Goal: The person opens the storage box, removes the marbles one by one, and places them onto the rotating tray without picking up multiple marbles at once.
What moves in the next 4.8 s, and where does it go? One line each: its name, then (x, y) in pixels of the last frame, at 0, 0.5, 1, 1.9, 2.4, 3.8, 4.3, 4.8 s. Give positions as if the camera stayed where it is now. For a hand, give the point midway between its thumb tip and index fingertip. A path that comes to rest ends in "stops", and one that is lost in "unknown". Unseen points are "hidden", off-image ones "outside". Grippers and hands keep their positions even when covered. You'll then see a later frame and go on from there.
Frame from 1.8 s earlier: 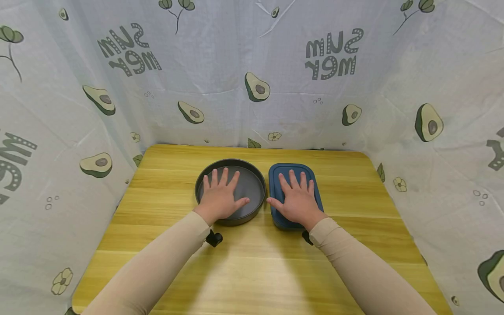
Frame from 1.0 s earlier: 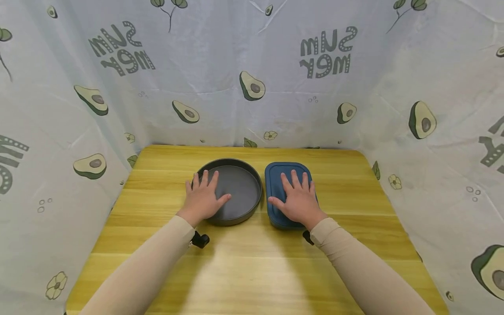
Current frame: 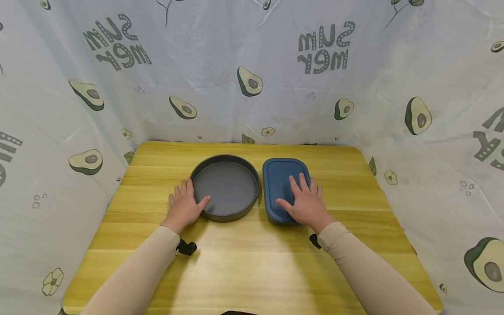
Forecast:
left hand: (207, 188) (218, 193) (238, 196) (275, 205) unknown
right hand: (294, 189) (288, 198) (282, 206) (280, 213) stops

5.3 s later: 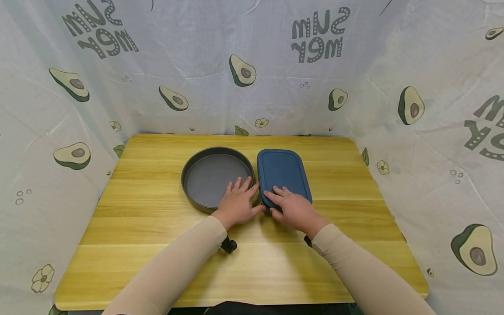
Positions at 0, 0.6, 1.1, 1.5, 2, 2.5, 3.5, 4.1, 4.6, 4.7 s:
blue storage box lid: (283, 178) (287, 174) (291, 170) (302, 167) (311, 169) (320, 171) (324, 175) (324, 178) stops
right hand: (277, 203) (285, 197) (294, 192) (312, 184) (326, 183) (342, 186) (356, 195) (356, 201) stops

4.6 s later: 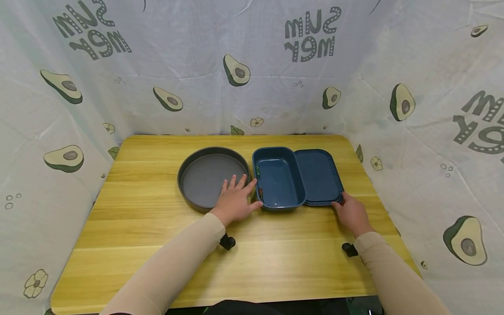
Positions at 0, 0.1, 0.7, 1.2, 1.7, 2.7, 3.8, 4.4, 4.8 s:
right hand: (349, 200) (348, 200) (348, 205) (352, 206) (354, 204) (339, 184) (313, 176) (293, 172) (284, 165)

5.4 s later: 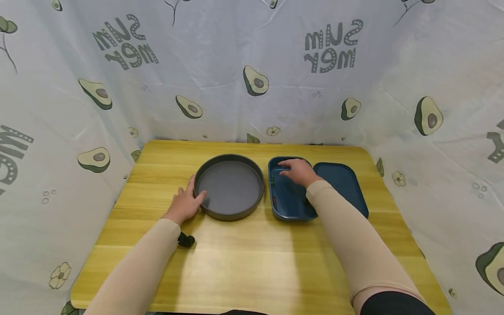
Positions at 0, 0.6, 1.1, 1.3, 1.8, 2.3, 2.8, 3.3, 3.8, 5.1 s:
green glass marble: (272, 176) (272, 176) (273, 174) (274, 173) (273, 173) (275, 170) (273, 166) (260, 163) (246, 165) (229, 174)
right hand: (288, 170) (282, 175) (282, 175) (282, 175) (282, 175) (284, 172) (281, 167) (269, 164) (256, 165) (237, 174)

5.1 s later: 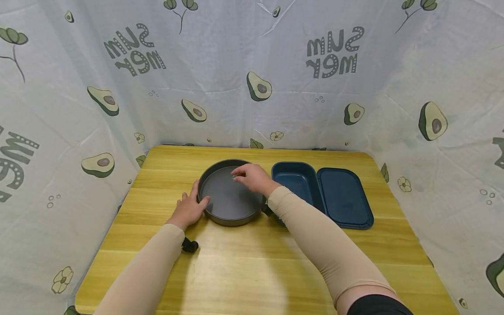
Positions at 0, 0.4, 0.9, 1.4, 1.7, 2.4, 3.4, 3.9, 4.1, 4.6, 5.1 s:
green glass marble: (234, 177) (239, 178) (242, 175) (229, 193) stops
right hand: (241, 178) (241, 178) (241, 178) (245, 174) (263, 167) (286, 174) (286, 184) stops

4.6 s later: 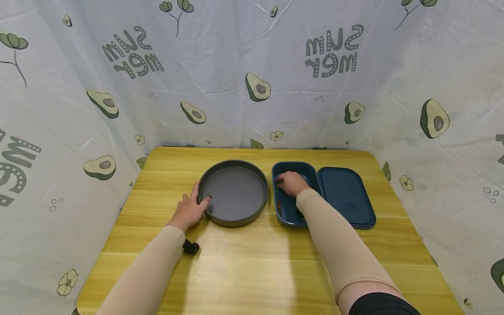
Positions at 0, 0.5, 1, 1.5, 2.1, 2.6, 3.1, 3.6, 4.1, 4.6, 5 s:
green glass marble: (277, 182) (277, 182) (277, 181) (277, 178) (275, 172) (264, 172) (247, 177) (239, 180) (238, 182) (239, 182) (235, 197)
right hand: (286, 185) (286, 185) (286, 183) (285, 180) (283, 173) (272, 172) (255, 177) (247, 182) stops

